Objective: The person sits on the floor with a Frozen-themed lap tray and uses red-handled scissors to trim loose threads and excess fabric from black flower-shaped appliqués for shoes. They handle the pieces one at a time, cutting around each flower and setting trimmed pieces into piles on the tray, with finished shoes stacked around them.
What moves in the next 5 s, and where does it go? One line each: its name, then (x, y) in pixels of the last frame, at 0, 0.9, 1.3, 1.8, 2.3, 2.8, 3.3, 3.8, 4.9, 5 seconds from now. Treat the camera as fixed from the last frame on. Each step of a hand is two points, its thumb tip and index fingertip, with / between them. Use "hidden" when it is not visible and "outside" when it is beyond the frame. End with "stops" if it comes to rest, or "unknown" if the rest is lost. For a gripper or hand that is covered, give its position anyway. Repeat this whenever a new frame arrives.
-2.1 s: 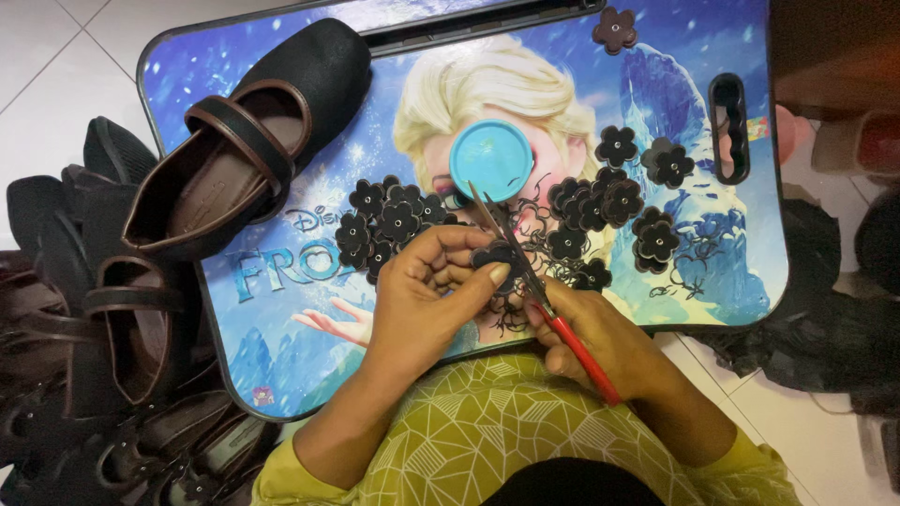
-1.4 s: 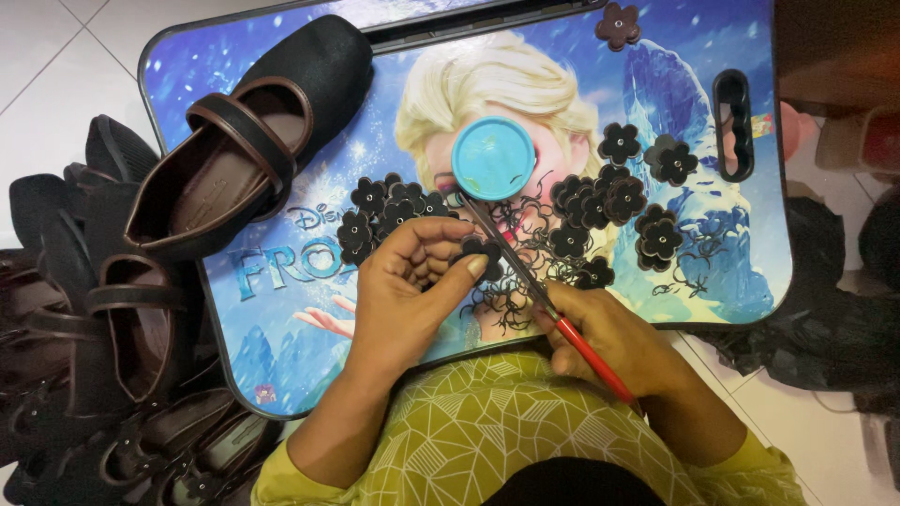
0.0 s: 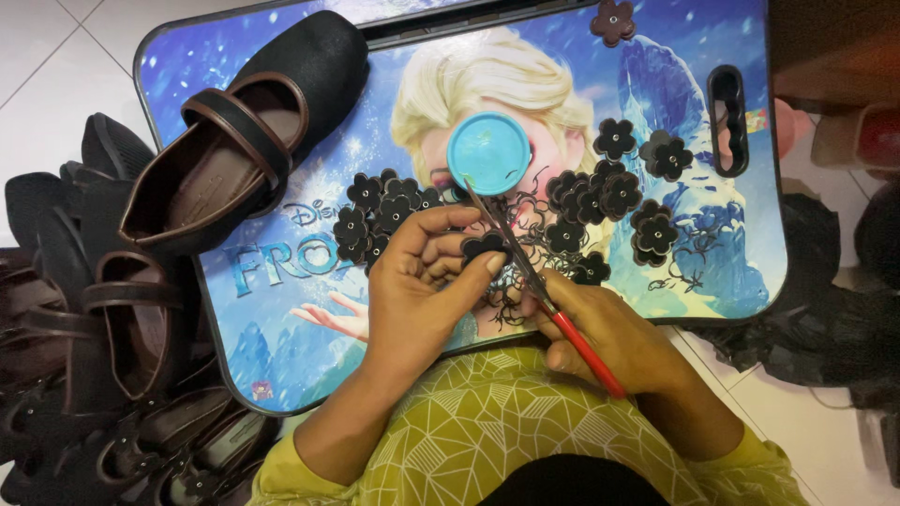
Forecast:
black flower appliqué: (485, 253) (474, 249) (471, 246) (494, 259) (501, 263) (491, 260) (479, 260) stops
left hand: (493, 261)/(475, 216) (477, 260)/(459, 217) (474, 255)/(454, 221) (496, 264)/(480, 232) (503, 268)/(489, 237) (494, 266)/(486, 236) (481, 266)/(476, 239) (472, 262)/(467, 238) (484, 268)/(464, 218) (483, 268)/(463, 218)
right hand: (548, 360)/(533, 312) (551, 366)/(551, 326) (544, 370)/(551, 322) (549, 363)/(518, 309) (546, 357)/(522, 312) (547, 362)/(517, 301) (547, 360)/(548, 326) (547, 362)/(532, 316) stops

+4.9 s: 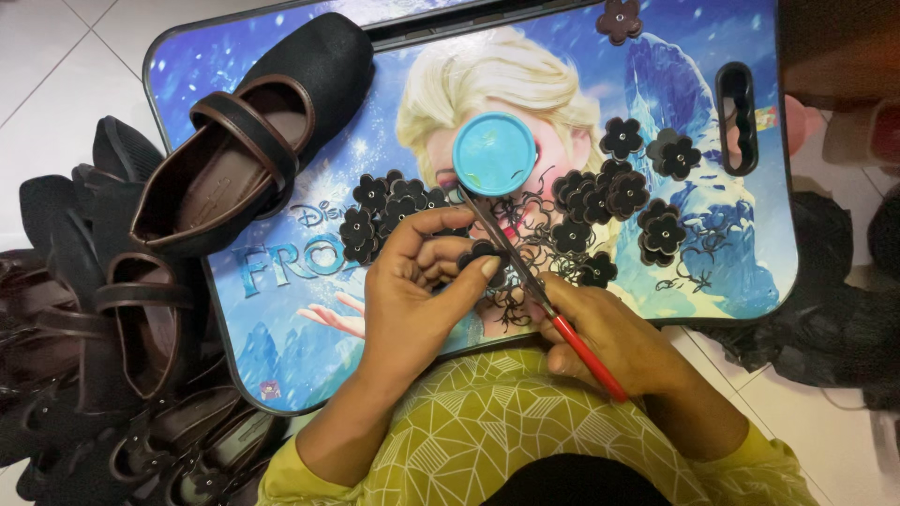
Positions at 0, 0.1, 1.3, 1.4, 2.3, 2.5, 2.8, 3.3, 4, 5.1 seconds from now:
red-handled scissors: (537, 292) (537, 292) (556, 282) (567, 275) (709, 245) (695, 253) (688, 257) (622, 273) (708, 228) (744, 223)
black flower appliqué: (482, 261) (482, 261) (422, 228) (418, 231) hidden hidden hidden hidden hidden hidden
black flower appliqué: (571, 236) (571, 236) (571, 236) (571, 236) (571, 236) (569, 235) (567, 236) (567, 228) (585, 261) (613, 256)
left hand: (490, 268)/(469, 218) (489, 268)/(468, 218) (417, 233)/(382, 186) (354, 219)/(299, 179) (556, 253)/(553, 230) (549, 254)/(543, 211) (547, 260)/(557, 217) (553, 242)/(545, 206) (562, 272)/(561, 246) (516, 316)/(498, 310)
right hand: (545, 363)/(538, 317) (550, 364)/(538, 318) (573, 353)/(554, 307) (582, 346)/(565, 308) (698, 298)/(650, 266) (674, 300)/(643, 267) (674, 314)/(635, 268) (615, 338)/(587, 294) (598, 271)/(637, 240) (642, 265)/(676, 233)

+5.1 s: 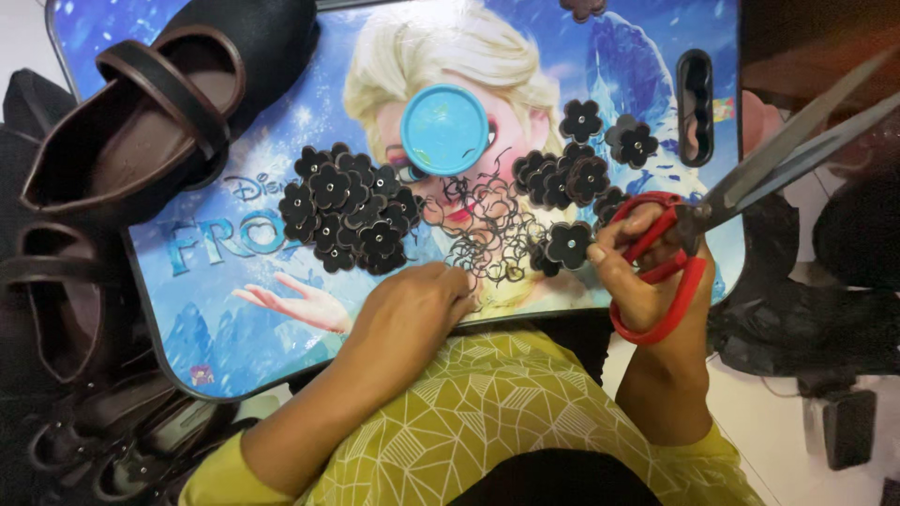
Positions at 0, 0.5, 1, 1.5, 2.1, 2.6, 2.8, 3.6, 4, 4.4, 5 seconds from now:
red-handled scissors: (699, 216) (673, 230) (559, 253) (530, 264) (525, 273) (524, 272) (525, 276) (521, 284) (520, 283) (516, 275) (515, 265)
black flower appliqué: (570, 245) (548, 264) (468, 230) (476, 237) (476, 240) (474, 238) (470, 235) (454, 232) (450, 231) (468, 237) (480, 246)
left hand: (474, 302)/(456, 296) (522, 253)/(512, 206) (478, 229)/(472, 196) (482, 237)/(484, 201) (481, 246)/(470, 194) (475, 246)/(464, 190) (473, 243)/(459, 186) (456, 240)/(436, 183) (454, 237)/(432, 181) (467, 243)/(451, 189) (485, 250)/(475, 218)
right hand: (600, 255)/(634, 223) (575, 274)/(608, 246) (564, 339)/(524, 275) (544, 357)/(501, 283) (539, 365)/(502, 291) (543, 365)/(517, 308) (547, 366)/(523, 313) (540, 367)/(536, 321) (534, 365)/(536, 320) (536, 361)/(514, 310) (545, 350)/(497, 301)

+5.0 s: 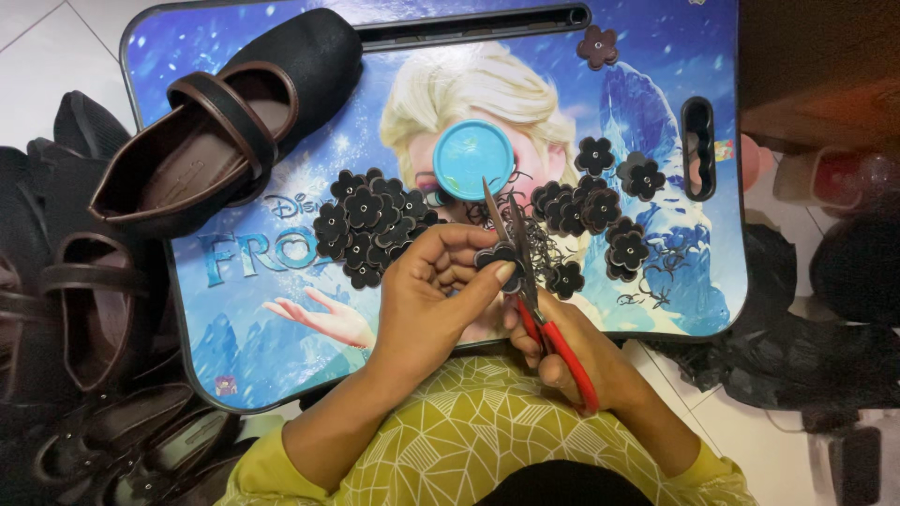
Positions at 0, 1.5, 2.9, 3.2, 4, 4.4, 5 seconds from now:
red-handled scissors: (529, 288) (528, 289) (531, 305) (528, 308) (524, 311) (527, 301) (529, 304)
black flower appliqué: (501, 267) (500, 271) (472, 267) (466, 267) (457, 260) (471, 254) (486, 272)
left hand: (501, 273)/(490, 243) (501, 275)/(498, 247) (469, 272)/(457, 222) (460, 268)/(445, 220) (450, 256)/(435, 221) (462, 261)/(452, 218) (475, 278)/(466, 237)
right hand: (560, 369)/(508, 323) (546, 381)/(510, 317) (561, 379)/(542, 347) (559, 381)/(543, 349) (547, 387)/(551, 351) (558, 378)/(527, 338) (548, 387)/(518, 326)

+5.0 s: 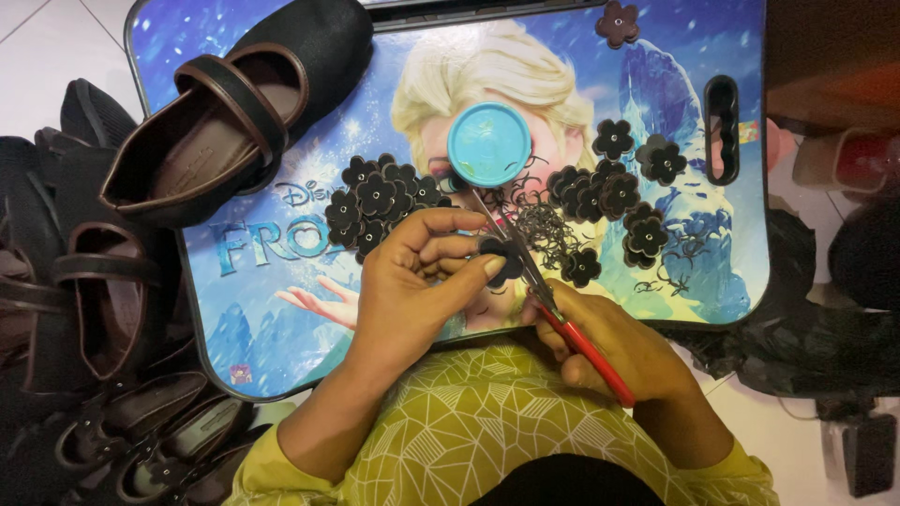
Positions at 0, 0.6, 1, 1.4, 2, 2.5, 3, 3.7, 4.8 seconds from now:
black flower appliqué: (499, 260) (505, 262) (512, 258) (512, 258) (513, 264) (508, 264) (494, 260) (479, 255) (479, 258)
left hand: (488, 266)/(478, 225) (504, 272)/(494, 233) (512, 271)/(502, 235) (513, 270)/(503, 234) (513, 277)/(508, 241) (508, 277)/(499, 234) (494, 268)/(483, 222) (476, 259)/(460, 210) (478, 261)/(464, 214)
right hand: (564, 375)/(530, 314) (569, 373)/(534, 320) (566, 361)/(527, 318) (557, 363)/(531, 319) (563, 368)/(523, 293) (565, 369)/(541, 320) (564, 369)/(549, 324) (567, 373)/(542, 326) (568, 374)/(566, 337)

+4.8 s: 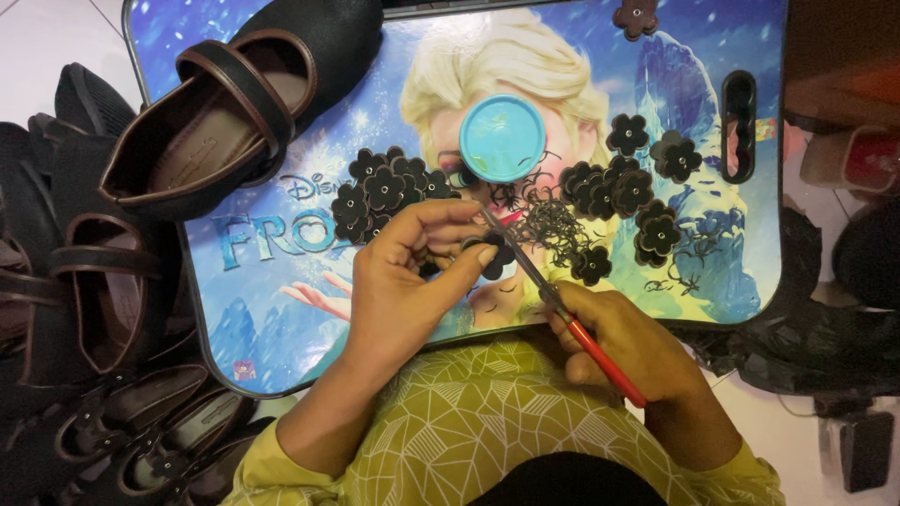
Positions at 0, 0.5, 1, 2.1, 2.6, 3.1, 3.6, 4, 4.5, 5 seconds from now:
red-handled scissors: (551, 298) (549, 295) (552, 282) (555, 277) (557, 280) (553, 285) (555, 291) (555, 294) (555, 290) (555, 286)
black flower appliqué: (487, 254) (483, 245) (507, 245) (526, 254) (521, 255) (509, 253) (496, 252) (489, 251) (497, 235) (509, 252)
left hand: (485, 257)/(472, 209) (475, 243)/(464, 202) (500, 249)/(493, 207) (524, 263)/(513, 228) (520, 262)/(513, 231) (509, 262)/(502, 218) (498, 257)/(492, 216) (490, 256)/(484, 218) (503, 252)/(487, 200) (517, 267)/(501, 212)
right hand: (576, 373)/(571, 334) (578, 375)/(544, 320) (574, 372)/(539, 314) (578, 367)/(533, 313) (577, 364)/(546, 316) (579, 371)/(556, 324) (582, 370)/(559, 326) (584, 372)/(572, 334) (578, 367)/(550, 320) (578, 373)/(552, 314)

